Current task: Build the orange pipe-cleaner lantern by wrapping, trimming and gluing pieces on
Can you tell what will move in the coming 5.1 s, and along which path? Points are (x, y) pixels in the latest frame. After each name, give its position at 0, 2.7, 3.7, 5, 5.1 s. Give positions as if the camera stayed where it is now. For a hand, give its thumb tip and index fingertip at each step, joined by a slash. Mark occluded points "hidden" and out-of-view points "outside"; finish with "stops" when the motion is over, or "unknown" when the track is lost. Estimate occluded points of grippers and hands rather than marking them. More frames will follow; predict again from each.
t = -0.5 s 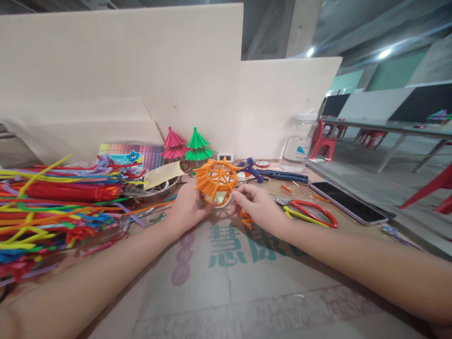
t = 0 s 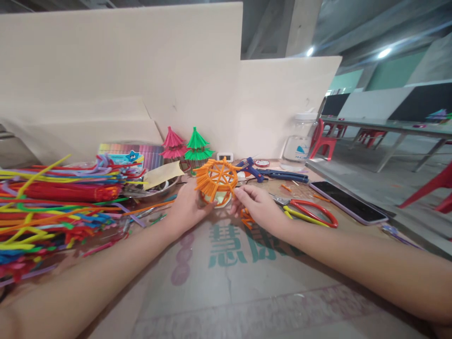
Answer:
right hand: (233, 189)/(235, 202) (237, 187)/(236, 201) (235, 190)/(233, 203) (234, 197)/(239, 210) (233, 197)/(240, 212)

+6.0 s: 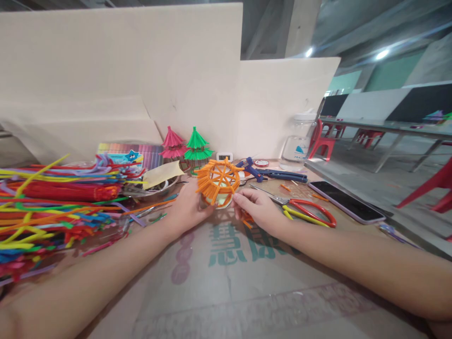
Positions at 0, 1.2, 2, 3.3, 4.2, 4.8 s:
right hand: (231, 195)/(234, 209) (232, 194)/(238, 210) (233, 196)/(236, 207) (242, 182)/(242, 179) (230, 201)/(230, 203) (264, 158)/(261, 178)

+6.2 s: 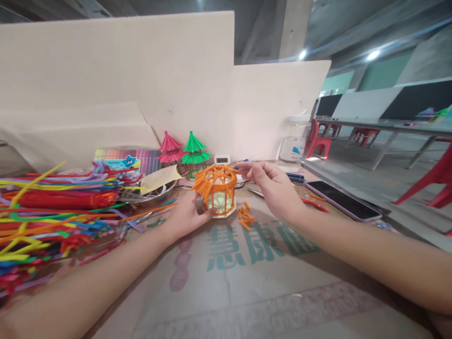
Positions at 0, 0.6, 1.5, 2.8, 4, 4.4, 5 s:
orange pipe-cleaner lantern: (217, 190) (214, 185) (220, 188) (220, 187) (210, 181) stops
left hand: (216, 207)/(210, 189) (212, 205)/(211, 189) (212, 210)/(215, 195) (214, 207)/(217, 192) (211, 199)/(205, 183) (212, 198)/(204, 182) (213, 200)/(206, 185)
right hand: (252, 165)/(250, 179) (239, 175)/(250, 181) (248, 164)/(251, 170) (251, 163)/(246, 174) (248, 171)/(244, 169) (246, 179)/(240, 174) (243, 177)/(241, 176)

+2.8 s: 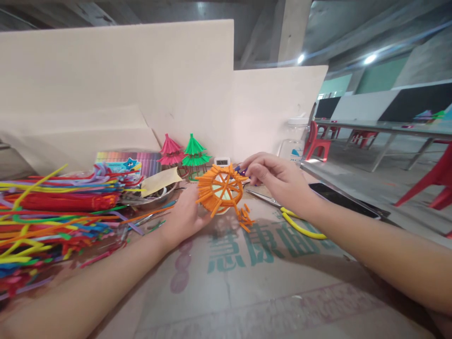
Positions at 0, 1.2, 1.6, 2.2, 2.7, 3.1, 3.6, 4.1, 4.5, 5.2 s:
orange pipe-cleaner lantern: (220, 189) (211, 183) (210, 184) (212, 186) (213, 186) (216, 189) (220, 193) (215, 190) stops
left hand: (214, 209)/(217, 194) (212, 201)/(206, 185) (213, 200)/(204, 184) (213, 202)/(207, 187) (214, 203)/(207, 187) (217, 207)/(209, 189) (215, 207)/(211, 188) (211, 199)/(207, 199) stops
right hand: (250, 165)/(246, 177) (248, 174)/(244, 172) (246, 181)/(240, 176) (243, 180)/(241, 179) (239, 191)/(234, 192) (230, 209)/(226, 207) (233, 208)/(230, 212) (235, 200)/(231, 202) (254, 177)/(258, 177) (242, 181)/(245, 175)

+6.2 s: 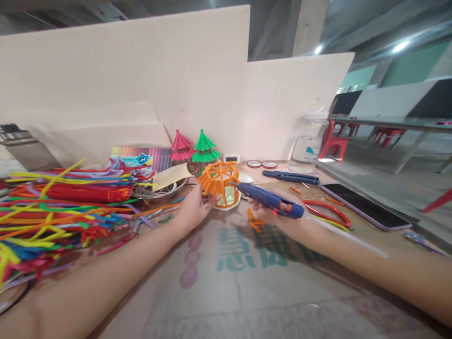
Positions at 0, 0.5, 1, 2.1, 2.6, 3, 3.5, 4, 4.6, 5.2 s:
left hand: (219, 196)/(213, 184) (217, 200)/(217, 193) stops
right hand: (255, 208)/(259, 207) (250, 216)/(257, 210) stops

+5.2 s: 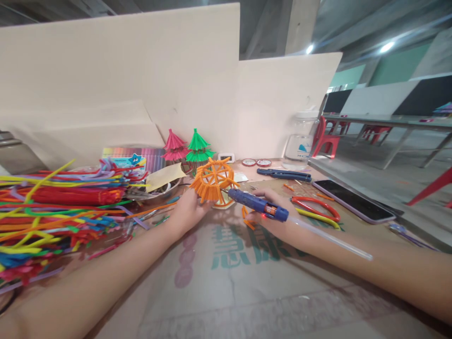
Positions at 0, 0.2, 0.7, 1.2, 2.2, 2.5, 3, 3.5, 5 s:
orange pipe-cleaner lantern: (214, 183) (213, 183) (206, 177) (211, 181) (214, 184) (214, 183) (213, 183) (214, 184) (217, 184)
blue hot glue gun: (257, 204) (256, 204) (261, 178) (243, 168) (248, 168) stops
short orange pipe-cleaner piece: hidden hidden (252, 204) (252, 204) (254, 198) (239, 197) (224, 186) (221, 189) (221, 191)
left hand: (214, 199)/(214, 192) (214, 197)/(213, 190) (210, 189)/(206, 186) (213, 193)/(207, 181) (215, 194)/(207, 186) (214, 194)/(208, 183) (215, 195)/(210, 186) (214, 197)/(210, 187) (216, 199)/(214, 190)
right hand: (246, 215)/(248, 199) (246, 215)/(247, 202) (253, 185)/(254, 182) (244, 171)/(246, 172) (259, 195)/(256, 198) (247, 200)/(237, 194) (224, 188)/(226, 195) (223, 190)/(224, 200) (222, 196)/(224, 208)

